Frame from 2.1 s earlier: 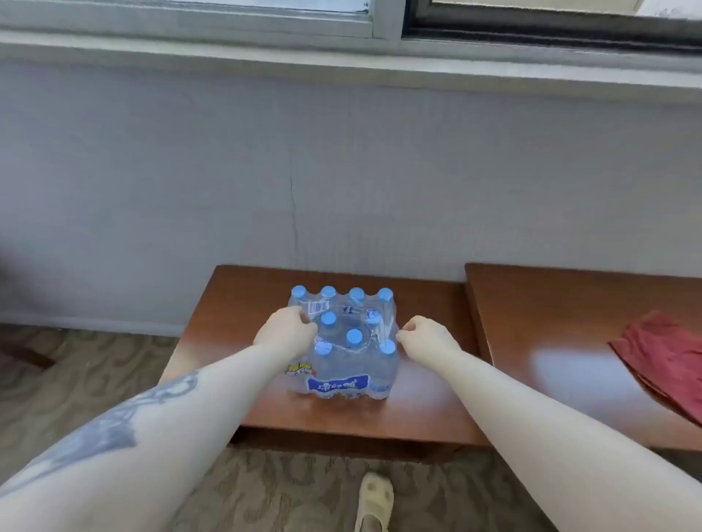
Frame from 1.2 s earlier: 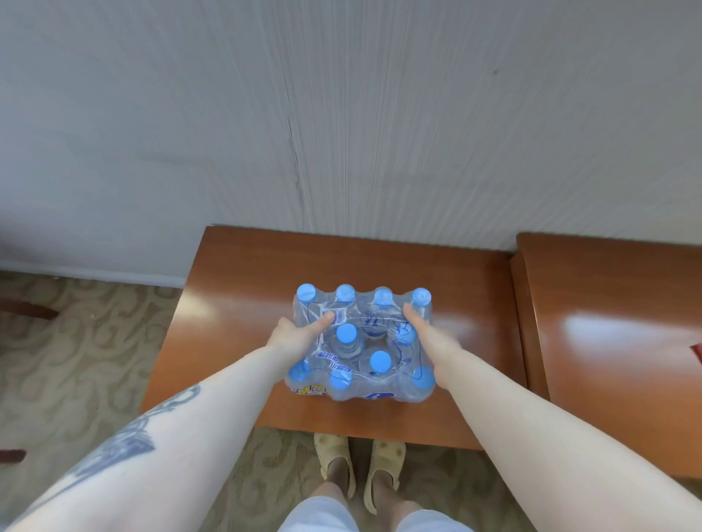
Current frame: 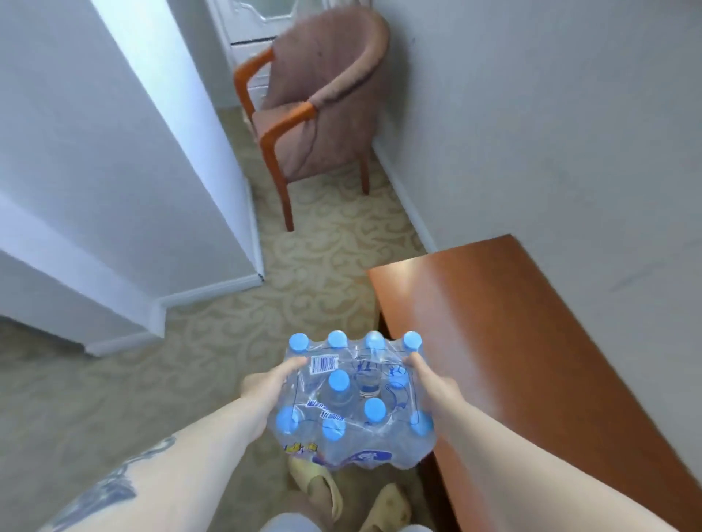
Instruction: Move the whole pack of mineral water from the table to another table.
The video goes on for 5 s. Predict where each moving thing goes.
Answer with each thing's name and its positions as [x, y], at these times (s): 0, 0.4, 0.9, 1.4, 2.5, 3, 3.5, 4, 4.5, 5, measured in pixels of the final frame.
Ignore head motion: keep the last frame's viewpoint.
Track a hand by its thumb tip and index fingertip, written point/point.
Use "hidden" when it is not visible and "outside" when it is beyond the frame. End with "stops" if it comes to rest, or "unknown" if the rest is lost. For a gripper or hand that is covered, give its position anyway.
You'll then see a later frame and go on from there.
shrink-wrapped pack of water bottles: [353, 401] [156, 451] outside outside outside outside outside outside outside outside
blue-capped water bottle: [373, 420] [179, 455] outside outside outside outside outside outside outside outside
blue-capped water bottle: [340, 392] [127, 453] outside outside outside outside outside outside outside outside
left hand: [307, 361]/[291, 383] [57, 464]/[59, 490] outside outside outside outside outside outside outside outside
right hand: [397, 358]/[406, 385] [161, 395]/[205, 391] outside outside outside outside outside outside outside outside

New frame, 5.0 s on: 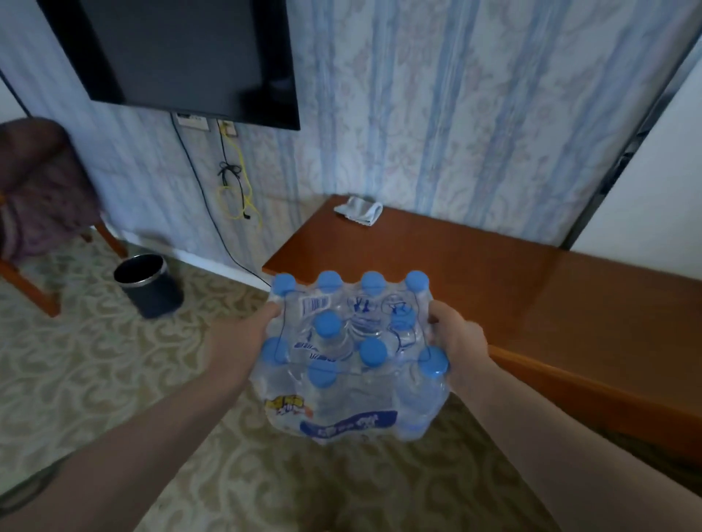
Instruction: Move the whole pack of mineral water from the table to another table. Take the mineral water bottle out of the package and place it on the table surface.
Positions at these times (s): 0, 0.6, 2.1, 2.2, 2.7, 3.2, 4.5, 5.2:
shrink-wrapped pack of water bottles: [352, 356] [375, 219] [357, 197] stops
blue-capped water bottle: [373, 375] [387, 229] [367, 209] [367, 207] [364, 192] [365, 200] [369, 132] [443, 147]
blue-capped water bottle: [329, 341] [363, 210] [354, 191] [353, 189] [354, 177] stops
left hand: [281, 304]/[271, 326] [335, 179]/[328, 207] [328, 170]/[324, 195] [328, 175]/[321, 189] [354, 169]/[361, 161] stops
right hand: [420, 312]/[419, 325] [424, 204]/[424, 213] [405, 187]/[407, 205] [404, 187]/[416, 199] [357, 177]/[368, 181] [357, 179]/[374, 176] [372, 112]/[388, 114] [466, 107]/[480, 117]

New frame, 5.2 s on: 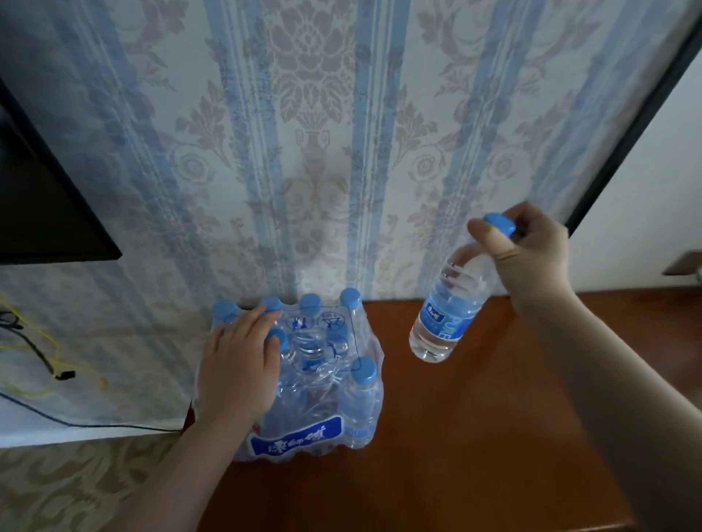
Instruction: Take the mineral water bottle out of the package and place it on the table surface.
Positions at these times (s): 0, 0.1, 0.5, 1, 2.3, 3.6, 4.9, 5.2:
blue-capped water bottle: [455, 298] [447, 316] [407, 343] stops
blue-capped water bottle: [284, 362] [284, 362] [284, 362] [284, 362] [282, 367] [411, 303] [447, 377] [467, 386]
left hand: [270, 334]/[274, 311] [270, 334]/[274, 311] [271, 334]/[274, 311] [271, 335]/[274, 311] [250, 353]/[255, 321] [326, 334]/[322, 315] [388, 469]/[402, 408] [436, 501]/[432, 444]
right hand: [472, 220]/[499, 233] [443, 254]/[473, 260] [407, 311]/[418, 304] [407, 305]/[419, 301] [258, 353]/[293, 346] [407, 217]/[466, 242] [441, 345]/[464, 336] [465, 356]/[491, 351]

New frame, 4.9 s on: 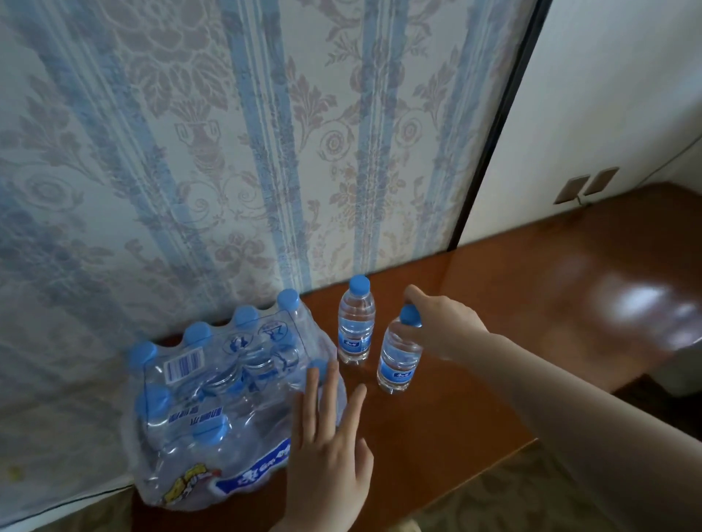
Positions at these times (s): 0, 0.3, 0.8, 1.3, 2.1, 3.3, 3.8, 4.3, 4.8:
blue-capped water bottle: [400, 352] [419, 354] [484, 333] [443, 257] [419, 242] [471, 243] [524, 216] [516, 207] [513, 209]
left hand: [365, 458]/[366, 395] [415, 466]/[401, 415] [456, 429]/[430, 398] [419, 386]/[399, 356] [405, 374]/[388, 344] [449, 356]/[432, 328] [519, 313]/[493, 293] [511, 310]/[491, 290] [508, 322]/[494, 296]
right hand: [388, 322]/[408, 307] [413, 327]/[434, 315] [458, 302]/[467, 289] [434, 230]/[443, 222] [410, 217]/[419, 207] [472, 210]/[478, 203] [524, 192]/[525, 187] [514, 182]/[516, 179] [516, 189]/[519, 178]

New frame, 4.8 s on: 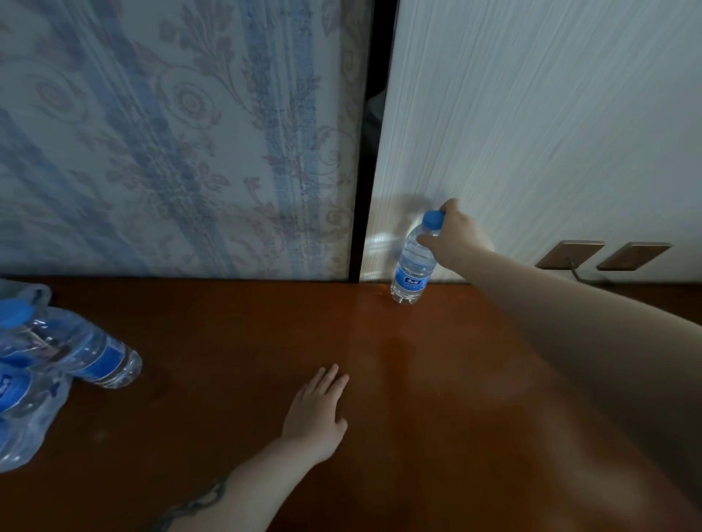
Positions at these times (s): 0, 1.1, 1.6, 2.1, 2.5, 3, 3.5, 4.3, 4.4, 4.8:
blue-capped water bottle: [79, 347] [126, 339] [356, 305] [387, 271] [392, 270] [392, 270] [392, 270] [412, 263] stops
blue-capped water bottle: [416, 261] [415, 261] [415, 261] [415, 261] [428, 262] [452, 258] [451, 272] stops
left hand: [341, 410]/[347, 367] [250, 436]/[247, 392] [351, 415]/[354, 370] [376, 398]/[374, 358] [386, 395]/[381, 356] stops
right hand: [425, 235]/[444, 218] [114, 321]/[136, 297] [336, 262]/[361, 252] [381, 231]/[394, 219] [423, 226]/[427, 210] [449, 226]/[454, 215] [416, 212]/[422, 198] [421, 233]/[413, 216] [423, 230]/[416, 213] [419, 227]/[411, 212]

